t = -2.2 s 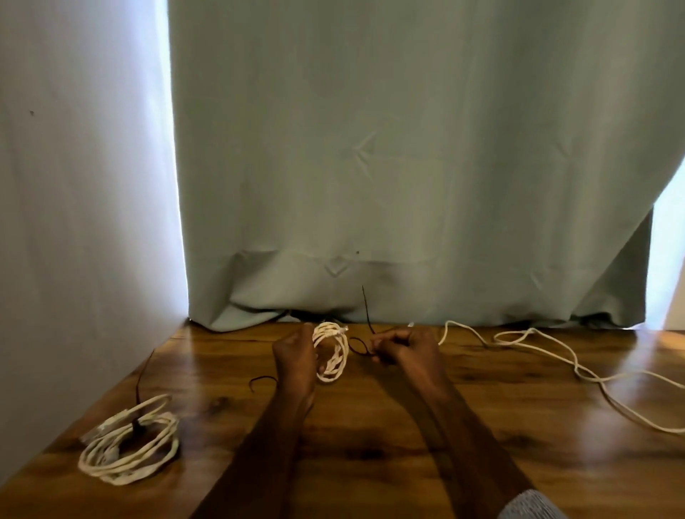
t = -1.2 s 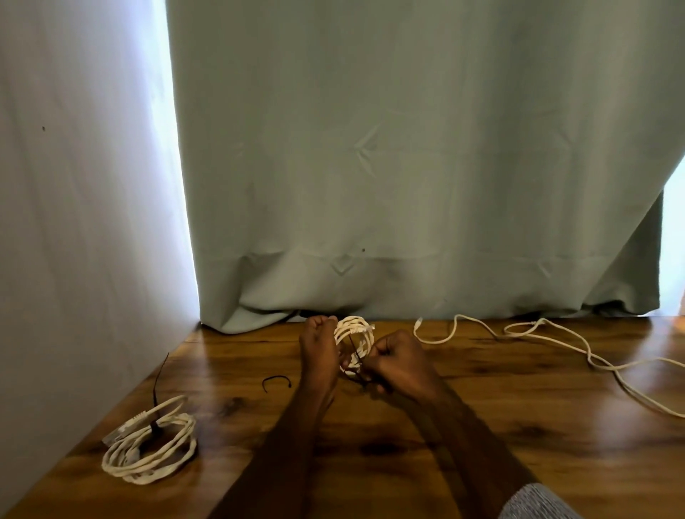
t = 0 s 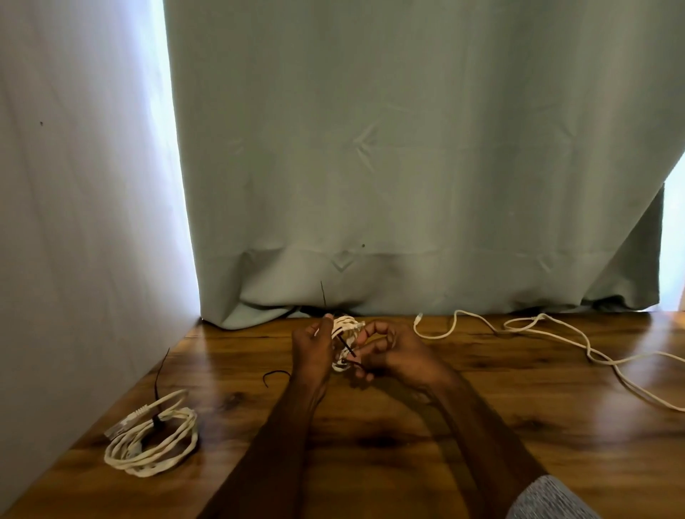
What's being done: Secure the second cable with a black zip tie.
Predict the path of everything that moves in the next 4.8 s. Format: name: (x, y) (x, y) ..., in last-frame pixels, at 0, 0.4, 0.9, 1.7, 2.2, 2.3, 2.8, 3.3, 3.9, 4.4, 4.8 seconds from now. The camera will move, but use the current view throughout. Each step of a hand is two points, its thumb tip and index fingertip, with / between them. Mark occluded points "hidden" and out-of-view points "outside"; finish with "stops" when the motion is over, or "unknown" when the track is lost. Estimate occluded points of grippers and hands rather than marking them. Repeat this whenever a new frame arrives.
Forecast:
coiled white cable: (346, 342) (350, 338) (357, 346) (353, 347) (359, 343) (362, 345) (373, 362) (371, 352) (386, 366) (388, 372) (378, 370)
black zip tie: (340, 337) (329, 308) (341, 304) (335, 308) (339, 305) (348, 306) (383, 312) (370, 310) (391, 327) (387, 329) (375, 342)
left hand: (329, 317)/(341, 328) (335, 315)/(346, 324) (346, 321)/(357, 329) (339, 321)/(350, 332) (344, 317)/(355, 326) (347, 318)/(358, 328) (360, 326)/(373, 336) (358, 322)/(369, 335) (384, 331)/(388, 352) (388, 335)/(386, 359) (372, 336)/(381, 347)
right hand: (354, 363)/(356, 346) (359, 362)/(348, 347) (360, 348)/(370, 336) (357, 341)/(351, 337) (362, 335)/(358, 325) (363, 332)/(358, 324) (369, 331)/(361, 325) (384, 309)/(375, 321) (389, 313)/(388, 316) (389, 309)/(388, 307) (379, 334)/(373, 326)

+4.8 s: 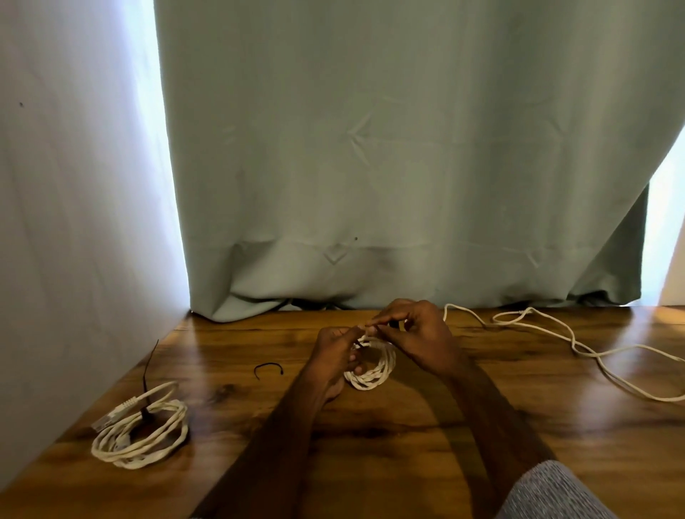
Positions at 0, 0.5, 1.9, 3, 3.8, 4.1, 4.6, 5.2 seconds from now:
coiled white cable: (370, 363) (372, 367) (389, 353) (407, 368) (360, 352) (358, 344) (351, 344) (346, 339)
black zip tie: (367, 335) (361, 341) (393, 307) (411, 319) (356, 328) (349, 326) (352, 328) (339, 327)
left hand: (365, 329)/(373, 340) (362, 333)/(374, 340) (383, 315)/(384, 329) (404, 329)/(405, 344) (351, 322)/(356, 329) (344, 320)/(350, 326) (335, 318)/(338, 325) (330, 316)/(339, 319)
right hand: (371, 327)/(366, 319) (360, 327)/(360, 328) (387, 304)/(388, 308) (408, 302)/(408, 308) (351, 346)/(346, 341) (358, 350)/(347, 334) (372, 332)/(371, 319) (346, 345)/(336, 343)

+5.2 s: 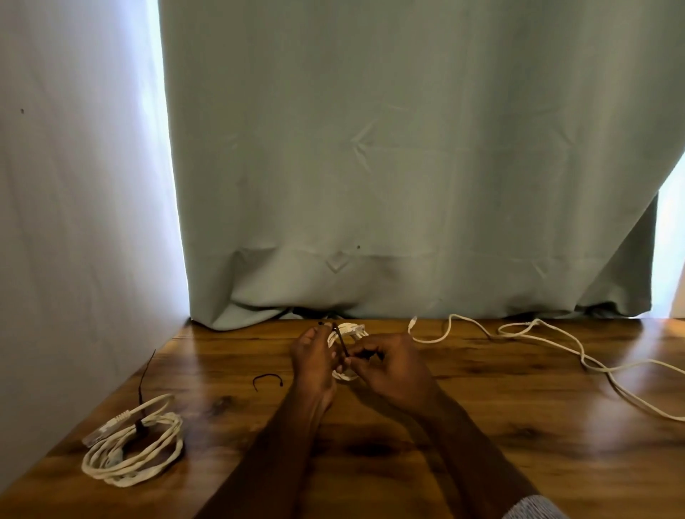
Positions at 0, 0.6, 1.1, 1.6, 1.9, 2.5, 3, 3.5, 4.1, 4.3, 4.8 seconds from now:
coiled white cable: (347, 351) (363, 354) (370, 352) (375, 361) (379, 365) (412, 381) (412, 393) (408, 387) (372, 367) (365, 364) (350, 355)
black zip tie: (340, 338) (351, 337) (354, 334) (367, 338) (373, 341) (404, 356) (409, 350) (405, 339) (363, 342) (352, 337) (345, 335)
left hand: (331, 326)/(340, 330) (348, 329)/(354, 339) (352, 328)/(356, 344) (361, 330)/(369, 337) (365, 331)/(367, 341) (405, 341)/(408, 350) (407, 353)/(409, 366) (399, 346)/(398, 358) (356, 329)/(364, 344) (347, 333)/(354, 342) (336, 329)/(344, 334)
right hand: (347, 357)/(337, 356) (365, 349)/(351, 340) (374, 342)/(382, 336) (375, 347)/(364, 339) (401, 326)/(373, 340) (406, 391)/(390, 366) (406, 326)/(412, 324) (405, 303)/(409, 302) (361, 330)/(365, 325) (356, 345)/(357, 338) (348, 362)/(346, 356)

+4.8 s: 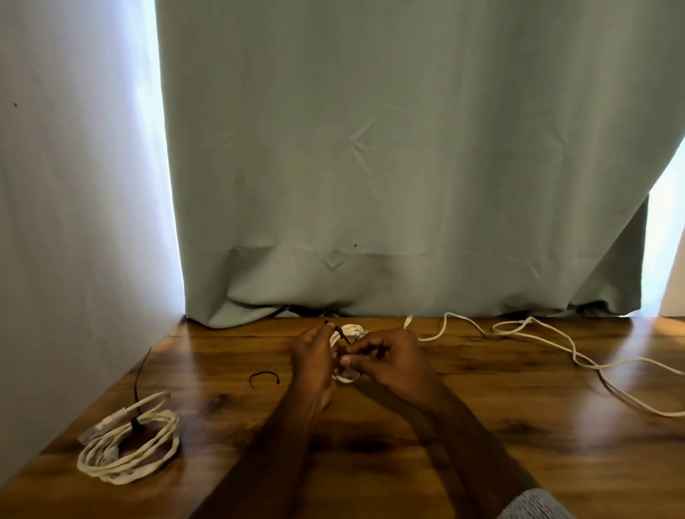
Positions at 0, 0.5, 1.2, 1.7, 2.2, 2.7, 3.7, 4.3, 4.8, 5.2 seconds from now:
coiled white cable: (347, 352) (347, 355) (345, 359) (350, 351) (370, 359) (374, 365) (389, 361) (389, 357) (389, 365) (386, 362)
black zip tie: (341, 333) (345, 333) (340, 333) (345, 334) (364, 339) (367, 341) (386, 333) (399, 332) (388, 341) (384, 344)
left hand: (332, 326)/(341, 332) (333, 329)/(340, 334) (335, 329)/(342, 340) (338, 327)/(345, 335) (357, 329)/(363, 340) (364, 330)/(367, 339) (385, 338)/(393, 345) (395, 340)/(402, 354) (386, 333)/(394, 339) (380, 330)/(391, 336)
right hand: (344, 359)/(343, 353) (351, 341)/(355, 338) (346, 333)/(345, 342) (354, 345)/(352, 348) (366, 344)/(365, 337) (395, 342)/(370, 338) (392, 331)/(386, 332) (400, 327)/(396, 329) (393, 327)/(392, 318) (395, 328)/(389, 321)

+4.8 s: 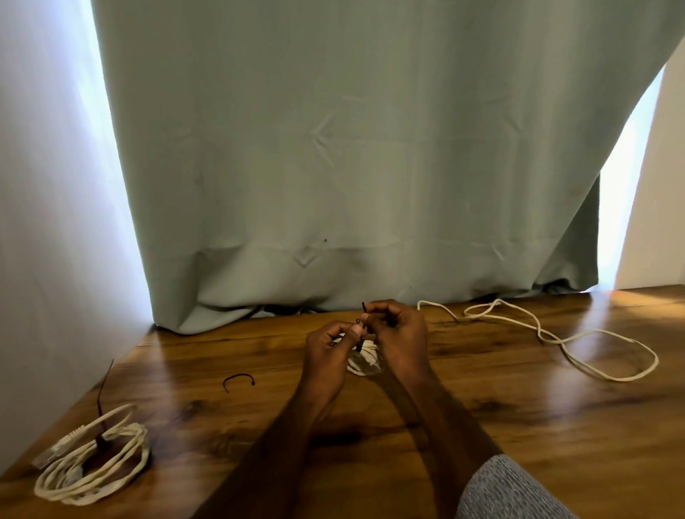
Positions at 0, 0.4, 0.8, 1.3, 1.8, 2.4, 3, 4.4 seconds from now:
coiled white cable: (363, 356) (360, 354) (361, 354) (360, 353) (352, 353) (355, 351) (353, 348) (348, 347)
left hand: (358, 325)/(366, 330) (353, 323)/(363, 328) (355, 322)/(366, 327) (353, 323)/(364, 329) (350, 321)/(357, 329) (359, 326)/(361, 312) (360, 348)/(362, 342) (354, 350)/(357, 356)
right hand: (366, 318)/(363, 310) (367, 320)/(361, 314) (365, 319)/(358, 314) (362, 320)/(355, 314) (351, 322)/(346, 312) (366, 309)/(363, 310) (364, 308)/(360, 310) (356, 338)/(350, 344)

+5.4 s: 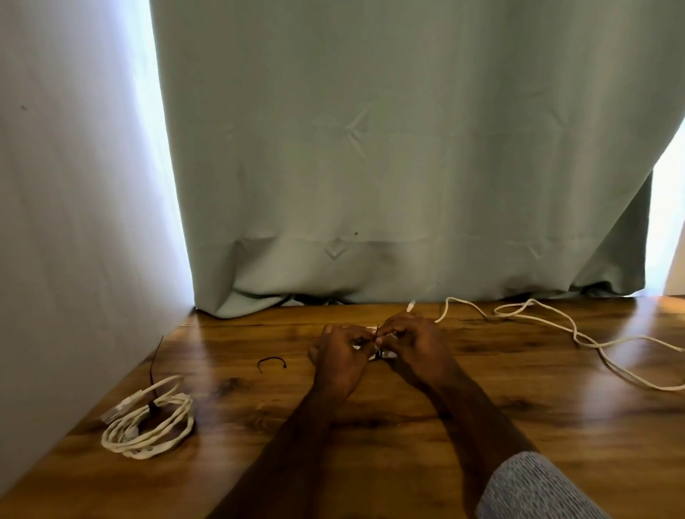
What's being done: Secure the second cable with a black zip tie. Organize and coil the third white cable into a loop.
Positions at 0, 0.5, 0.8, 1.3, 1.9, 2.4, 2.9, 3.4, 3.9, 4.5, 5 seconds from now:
coiled white cable: (374, 344) (366, 337) (293, 356) (222, 400) (244, 397) stops
black zip tie: (380, 348) (378, 332) (310, 350) hidden hidden (226, 411) stops
long loose white cable: (573, 331) (573, 331) (573, 331) (573, 331) (573, 331) (573, 331) (574, 319) (603, 311) (585, 316) (536, 331) (535, 329)
left hand: (381, 338)/(379, 338) (349, 339)/(347, 319) (257, 321)/(260, 321) (190, 340)/(195, 342) (307, 328)/(307, 333) (435, 340)/(438, 340) (406, 321)/(411, 310) (421, 315)/(429, 327) (428, 321)/(442, 325) (381, 296)/(394, 288) (411, 317)/(425, 345)
right hand: (378, 338)/(374, 336) (380, 317)/(377, 325) (308, 335)/(299, 335) (225, 408)/(221, 395) (349, 351)/(341, 347) (465, 345)/(455, 334) (443, 324)/(438, 315) (457, 301)/(447, 298) (445, 307)/(440, 310) (403, 357)/(412, 356) (408, 350)/(421, 343)

